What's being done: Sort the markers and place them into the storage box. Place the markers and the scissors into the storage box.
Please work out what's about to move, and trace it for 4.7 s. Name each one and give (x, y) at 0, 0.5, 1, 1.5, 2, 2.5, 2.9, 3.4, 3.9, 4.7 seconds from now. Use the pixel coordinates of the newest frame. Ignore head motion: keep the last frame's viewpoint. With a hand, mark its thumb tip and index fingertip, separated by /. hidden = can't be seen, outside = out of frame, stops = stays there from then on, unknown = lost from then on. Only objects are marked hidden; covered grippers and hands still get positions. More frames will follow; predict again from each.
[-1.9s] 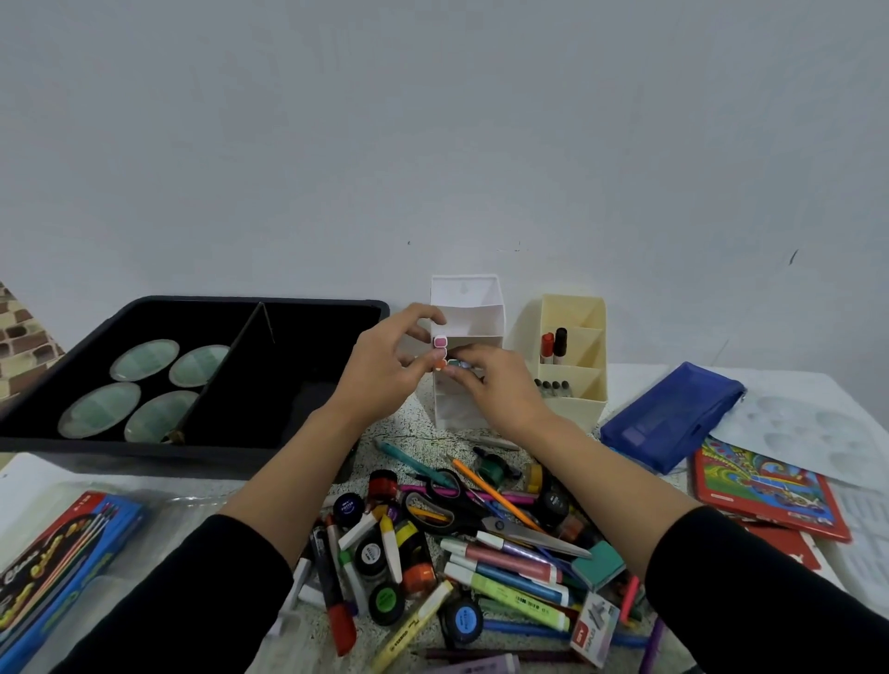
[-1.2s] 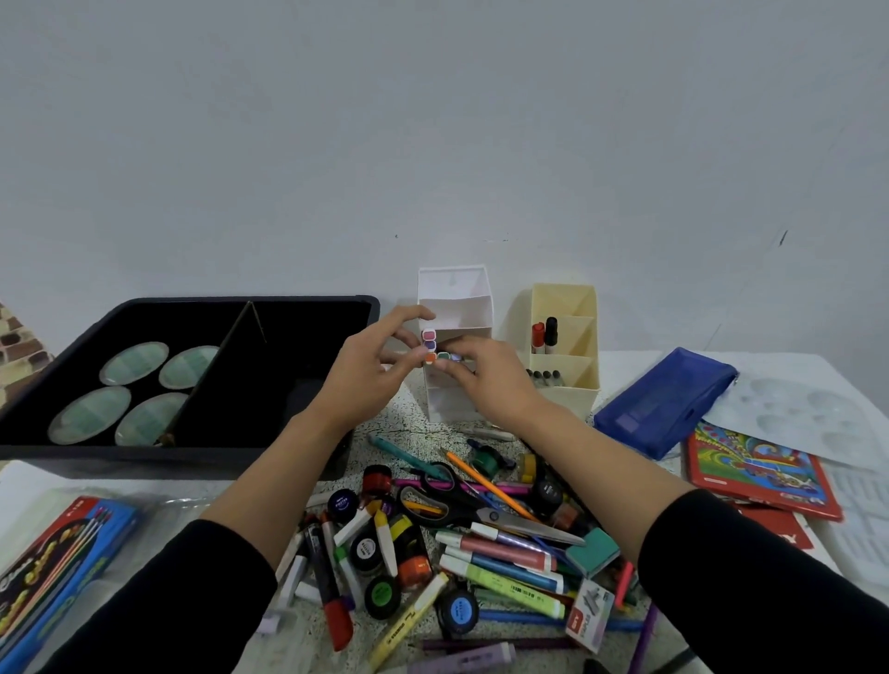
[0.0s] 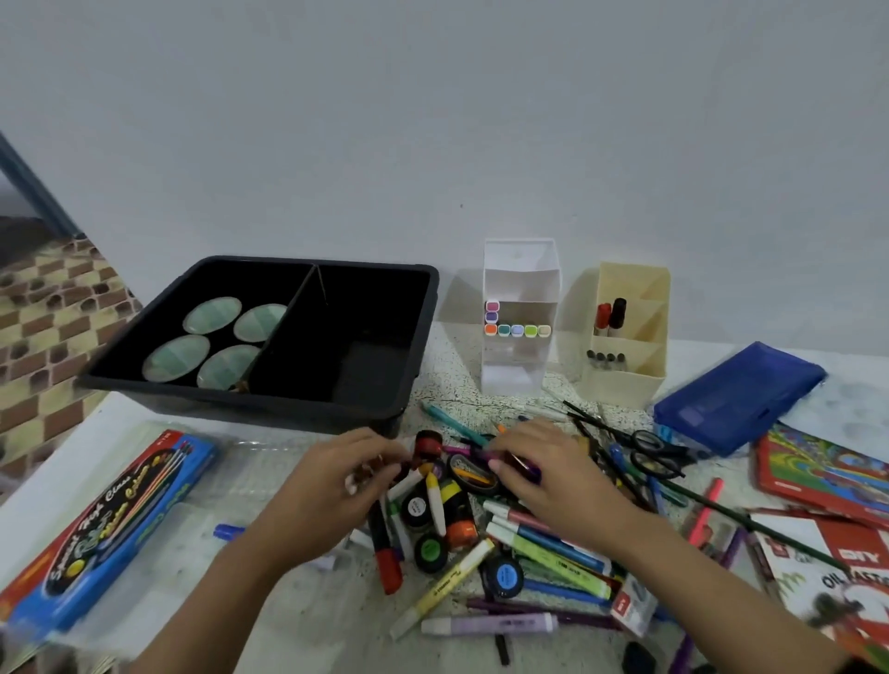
white marker with orange cap: (404, 485) (401, 486) (400, 465) (207, 467) (208, 452) (220, 456) (216, 457) (217, 465) stops
white marker with yellow cap: (436, 504) (436, 504) (430, 466) (320, 479) (243, 463) (247, 468) (232, 460) stops
left hand: (396, 470)/(411, 462) (406, 483)/(405, 466) (401, 464)/(401, 460) (211, 469)/(211, 442) (216, 456)/(214, 430) (215, 464)/(221, 449) (216, 461)/(234, 436) (210, 466)/(227, 436) (211, 470)/(229, 438) (200, 470)/(221, 438)
right hand: (489, 461)/(482, 452) (416, 490)/(435, 473) (421, 453)/(418, 452) (320, 470)/(311, 467) (247, 453)/(232, 456) (245, 458)/(242, 458) (225, 457)/(226, 446) (211, 468)/(232, 445) (211, 467)/(223, 461) (216, 459)/(215, 454)

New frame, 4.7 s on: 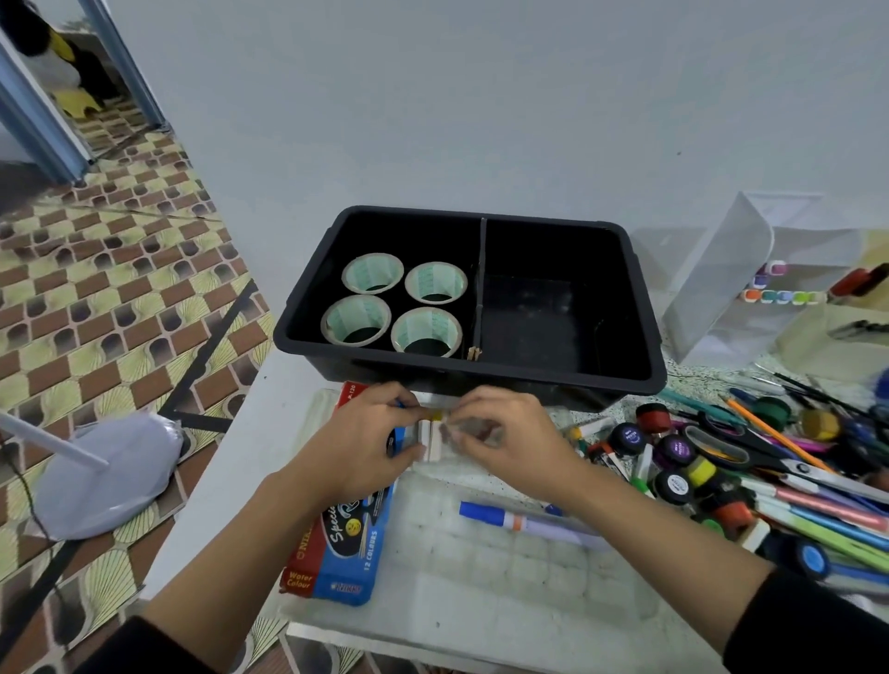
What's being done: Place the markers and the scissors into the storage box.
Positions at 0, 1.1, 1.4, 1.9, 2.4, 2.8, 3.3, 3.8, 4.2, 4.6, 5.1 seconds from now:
large marker with blue cap: (532, 525) (696, 405) (840, 395) outside outside outside outside outside stops
black marker with red cap: (639, 522) (639, 522) (639, 522) (683, 496) outside outside (882, 292) outside stops
left hand: (425, 444)/(432, 409) (568, 468)/(578, 469) (685, 489)/(702, 488) (732, 523)/(743, 516) outside outside (885, 290)/(875, 288) outside outside (866, 260)/(880, 234) (816, 232)/(826, 224)
right hand: (451, 433)/(445, 427) (699, 382)/(682, 405) (857, 374)/(823, 391) (888, 381)/(868, 388) outside outside outside outside outside outside outside

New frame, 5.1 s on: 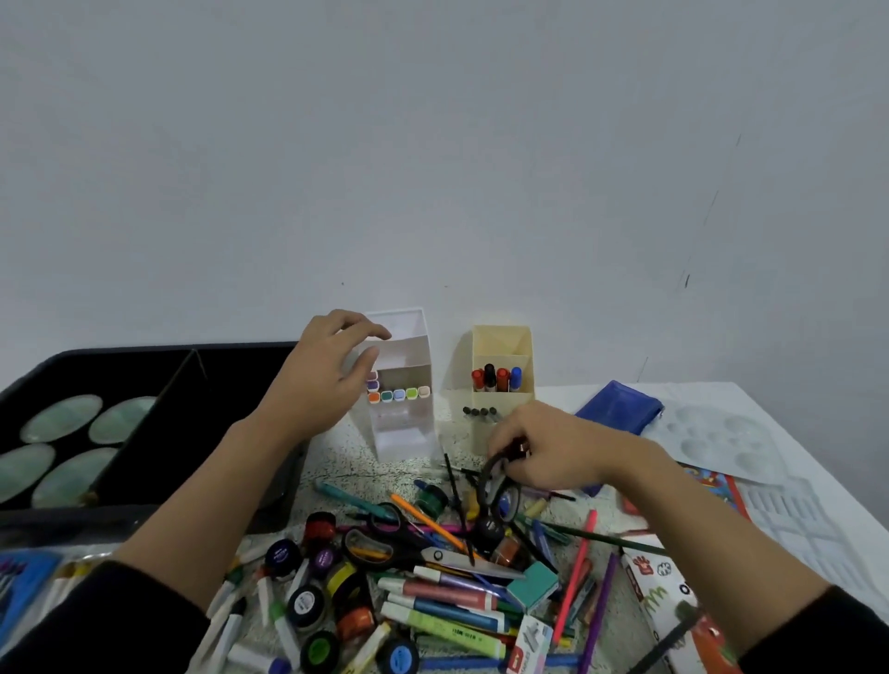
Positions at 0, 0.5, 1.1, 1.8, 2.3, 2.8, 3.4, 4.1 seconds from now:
small black scissors: (497, 482) (424, 288) (488, 328) (523, 310) (501, 346) (489, 356) stops
thin black paintbrush: (458, 507) (458, 507) (458, 507) (458, 507) (458, 507) (458, 507) (458, 507) (480, 493)
thin black paintbrush: (535, 491) (535, 491) (535, 491) (535, 491) (535, 491) (535, 491) (535, 491) (513, 489)
left hand: (370, 347)/(386, 338) (367, 337)/(375, 322) (396, 329)/(399, 329) (520, 378)/(522, 361) (504, 371)/(521, 372) (516, 382)/(516, 360) (474, 515)/(493, 499) (486, 502)/(495, 498)
right hand: (510, 463)/(509, 480) (432, 297)/(426, 277) (494, 318)/(493, 303) (528, 314)/(537, 306) (515, 344)/(513, 342) (520, 369)/(517, 339) (528, 484)/(523, 477) (522, 476)/(522, 478)

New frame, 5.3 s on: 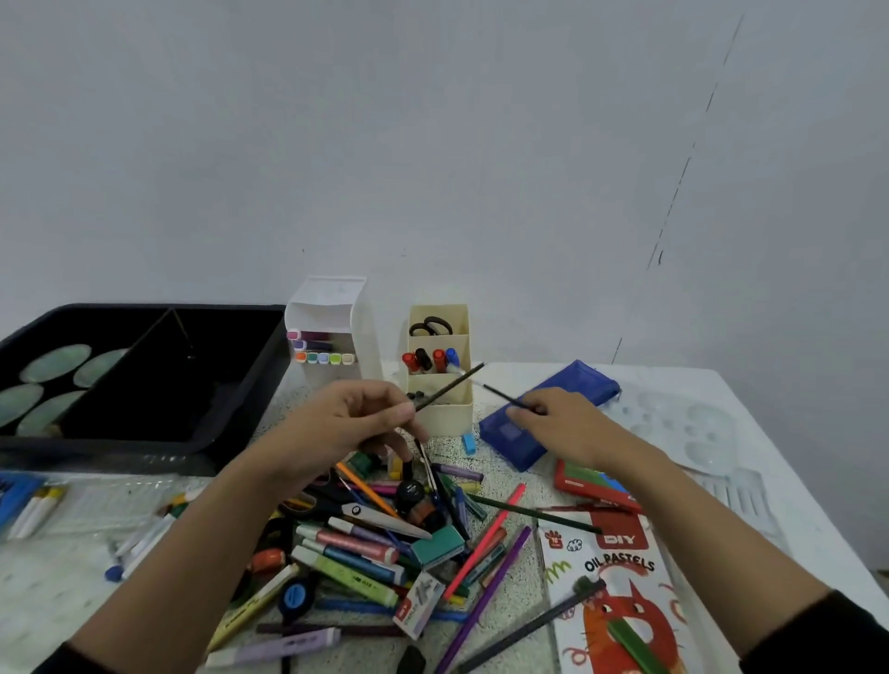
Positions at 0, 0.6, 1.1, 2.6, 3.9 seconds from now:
thin black paintbrush: (431, 399) (416, 255) (438, 285) (469, 318) (469, 318)
thin black paintbrush: (520, 403) (512, 276) (472, 278) (473, 313) (473, 313)
black colored pencil: (447, 503) (447, 503) (447, 503) (447, 412) (476, 409)
left hand: (408, 411)/(413, 429) (416, 277)/(438, 274) (427, 296)/(441, 296) (405, 413)/(409, 415) (407, 403)/(409, 378)
right hand: (508, 403)/(522, 433) (490, 273)/(487, 293) (456, 283)/(460, 298) (444, 449)/(438, 447) (473, 396)/(472, 415)

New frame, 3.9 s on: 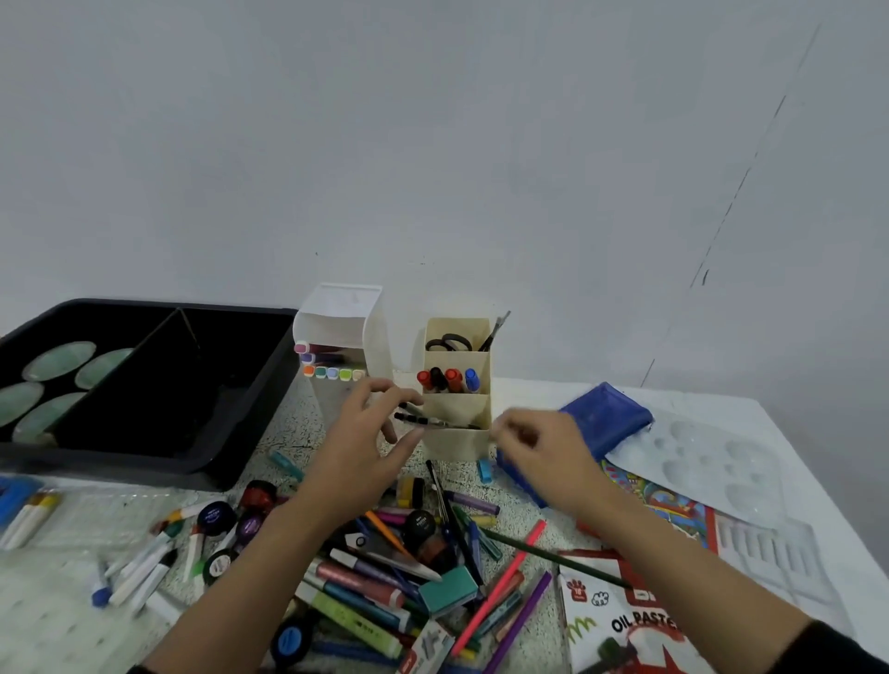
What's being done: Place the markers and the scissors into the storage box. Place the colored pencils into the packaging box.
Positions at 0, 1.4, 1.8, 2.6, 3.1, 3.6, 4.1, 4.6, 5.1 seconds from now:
black colored pencil: (495, 434) (613, 502) (617, 508) (633, 514) (650, 534) (701, 522) (715, 546) (710, 514) (753, 453)
slim silver and black pen: (438, 491) (578, 561) (601, 465) hidden hidden hidden hidden hidden hidden
blue mesh pencil pouch: (583, 435) (605, 447) (599, 453) (601, 456) (619, 476) (677, 496) stops
red colored pencil box: (660, 510) (660, 510) (660, 510) (660, 510) (660, 510) (660, 510) (709, 525) (708, 498) (708, 459)
white oval paint palette: (697, 466) (697, 466) (697, 466) (697, 466) (697, 466) (674, 451) (714, 458) (707, 457) (718, 455)
left hand: (421, 430)/(425, 402) (581, 489)/(562, 465) (529, 449)/(538, 449) (528, 441)/(542, 433) (540, 495)/(571, 490) (646, 512)/(630, 492) (717, 577)/(696, 510) (689, 523)/(691, 505) (612, 388)/(619, 393)
right hand: (494, 425)/(492, 446) (602, 505)/(614, 496) (625, 462)/(627, 455) (643, 441)/(626, 449) (681, 452)/(648, 483) (730, 432)/(704, 472) (755, 461)/(731, 492) (784, 469)/(742, 488) (803, 449)/(744, 448)

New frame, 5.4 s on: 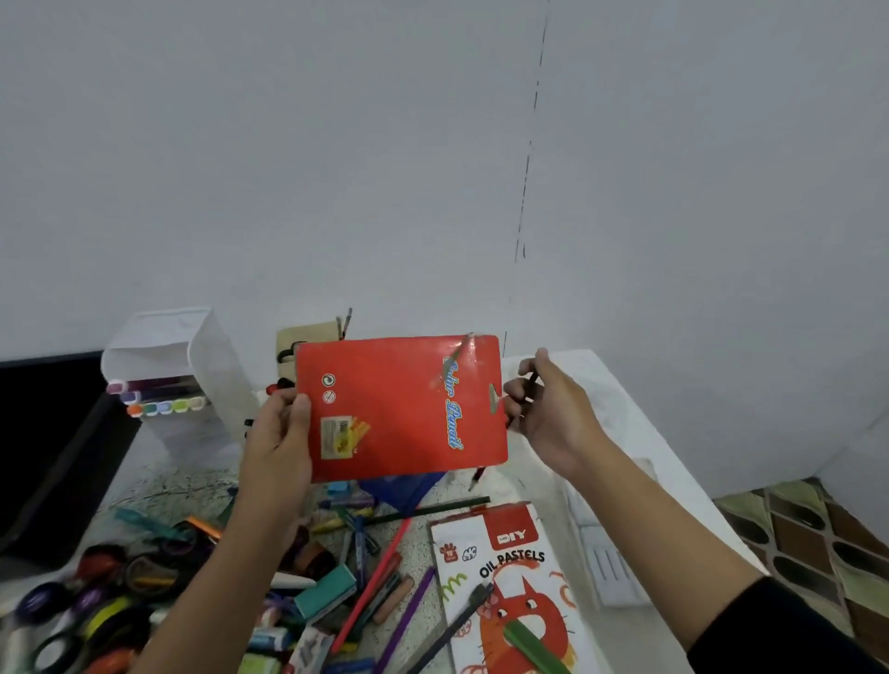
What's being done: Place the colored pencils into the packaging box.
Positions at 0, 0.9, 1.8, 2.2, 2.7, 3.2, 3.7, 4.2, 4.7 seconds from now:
black colored pencil: (525, 393) (153, 410) (13, 476) (80, 477) outside outside outside hidden hidden
red colored pencil box: (401, 407) outside outside outside outside outside outside outside outside
left hand: (298, 391)/(321, 393) outside/(21, 572) outside outside outside outside outside outside outside
right hand: (535, 351)/(520, 376) (117, 453)/(103, 451) (31, 470)/outside (34, 522)/(6, 524) outside/(30, 454) outside outside outside (197, 503)/(204, 527)

